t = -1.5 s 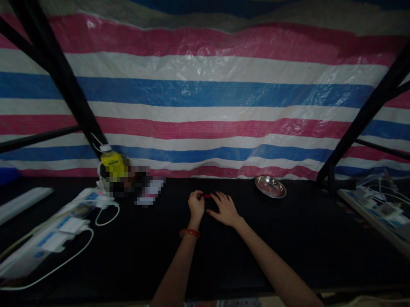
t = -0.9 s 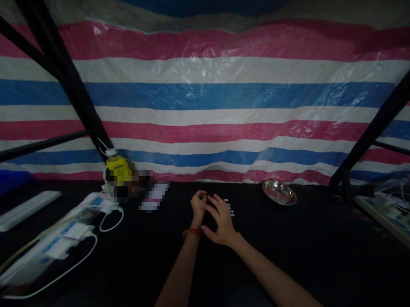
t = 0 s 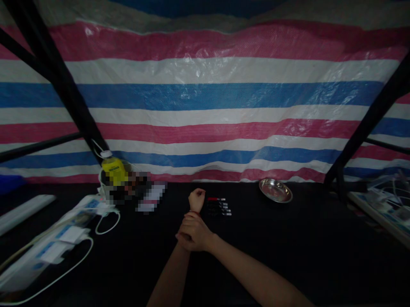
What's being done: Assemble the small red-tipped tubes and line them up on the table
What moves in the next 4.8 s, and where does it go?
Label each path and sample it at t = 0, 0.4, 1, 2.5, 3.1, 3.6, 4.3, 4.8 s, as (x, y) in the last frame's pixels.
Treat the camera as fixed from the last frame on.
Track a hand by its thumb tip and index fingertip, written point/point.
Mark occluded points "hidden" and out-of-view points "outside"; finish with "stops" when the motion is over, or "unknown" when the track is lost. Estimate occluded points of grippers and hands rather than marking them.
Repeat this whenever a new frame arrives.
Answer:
right hand: (175, 238)/(180, 238) (180, 232)/(184, 238) (202, 216)/(202, 221) (197, 225)/(191, 221) (196, 225)/(193, 214) (195, 224)/(195, 211) (196, 223)/(194, 214) (199, 219)/(195, 215)

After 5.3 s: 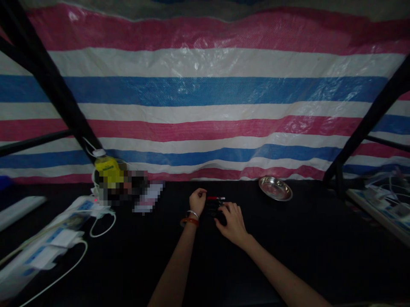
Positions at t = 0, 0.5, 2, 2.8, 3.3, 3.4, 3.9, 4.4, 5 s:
black pen with white end: (221, 214) (218, 214) (223, 206) (220, 203) (220, 203) (220, 204) (219, 208) (220, 209) (220, 216)
left hand: (204, 193)/(207, 192) (202, 194)/(205, 193) (216, 198)/(216, 209) (212, 193)/(210, 202) (214, 196)/(213, 204) (215, 199)/(215, 202) (218, 211)/(218, 206) stops
right hand: (218, 219)/(218, 211) (221, 215)/(222, 215) (229, 209)/(223, 210) (231, 204)/(226, 207) (239, 207)/(234, 197) (241, 204)/(239, 194) (241, 198)/(244, 190) (244, 196)/(242, 193) (244, 201)/(242, 198)

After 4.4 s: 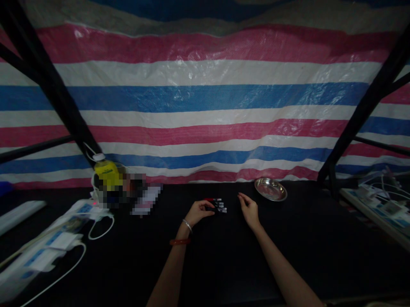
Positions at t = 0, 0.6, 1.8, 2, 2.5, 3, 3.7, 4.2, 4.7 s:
black pen with white end: hidden (217, 210) (216, 211) (215, 211) (217, 210) (232, 194) (227, 199) (218, 203) (215, 207)
left hand: (215, 213)/(214, 209) (215, 213)/(213, 208) (212, 211)/(209, 207) (212, 210)/(210, 208) (212, 209)/(210, 207) (201, 193)/(200, 197) (204, 194)/(203, 197) (215, 207)/(214, 203) (213, 209)/(211, 206)
right hand: (239, 197)/(238, 194) (240, 202)/(238, 199) (222, 215)/(223, 214) (224, 211)/(224, 209) (226, 209)/(224, 206) (234, 199)/(233, 197) (230, 202)/(230, 200) (227, 204)/(225, 203) (239, 198)/(236, 192)

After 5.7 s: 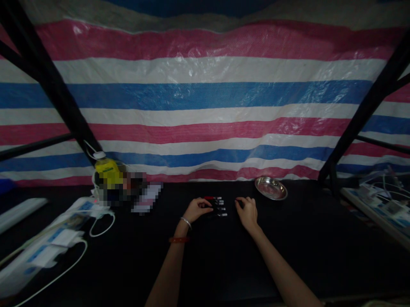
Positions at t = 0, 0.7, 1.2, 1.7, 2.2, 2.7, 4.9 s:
black pen with white end: (214, 205) (214, 205) (214, 205) (214, 205) (214, 205) (214, 205) (231, 189)
left hand: (213, 210)/(211, 207) (211, 203)/(209, 203) (211, 206)/(209, 203) (208, 202)/(205, 201) (205, 200)/(202, 206) (207, 202)/(205, 206) unknown
right hand: (238, 201)/(236, 199) (234, 205)/(239, 195) (224, 210)/(224, 200) (222, 216)/(221, 209) (229, 203)/(227, 202) (226, 206)/(223, 206) (235, 197)/(235, 195)

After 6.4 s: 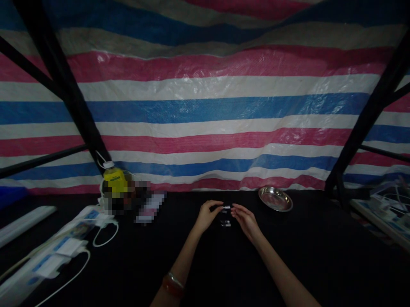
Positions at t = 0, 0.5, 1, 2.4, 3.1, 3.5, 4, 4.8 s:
black pen with white end: (222, 207) (219, 215) (218, 218) stops
left hand: (222, 207)/(224, 204) (221, 216)/(222, 214) (222, 217)/(222, 216) (208, 207)/(209, 207) (204, 209)/(204, 205) (206, 209)/(208, 206) (212, 207)/(215, 200) (217, 211)/(222, 203)
right hand: (236, 209)/(235, 206) (244, 208)/(241, 203) (241, 210)/(240, 207) (237, 215)/(234, 211) (231, 219)/(226, 209) (229, 219)/(226, 209) (231, 213)/(230, 207) (231, 214)/(231, 210)

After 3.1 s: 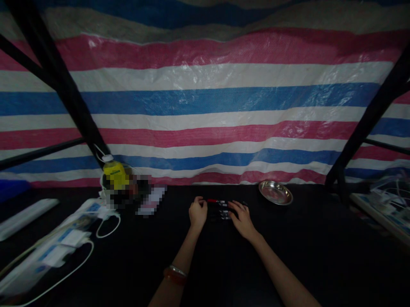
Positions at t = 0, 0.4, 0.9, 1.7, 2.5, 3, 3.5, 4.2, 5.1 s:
left hand: (204, 202)/(204, 198) (206, 202)/(208, 199) (212, 200)/(216, 193) (217, 204)/(222, 196) (218, 204)/(222, 196) (214, 201)/(218, 195) (211, 202)/(211, 199) (212, 206)/(212, 202) (211, 205)/(212, 203)
right hand: (231, 212)/(226, 203) (229, 212)/(226, 202) (231, 206)/(230, 200) (231, 207)/(231, 203) (231, 207)/(230, 203) (232, 207)/(231, 202) (241, 200)/(240, 198) (244, 205)/(242, 197) (245, 205)/(241, 198)

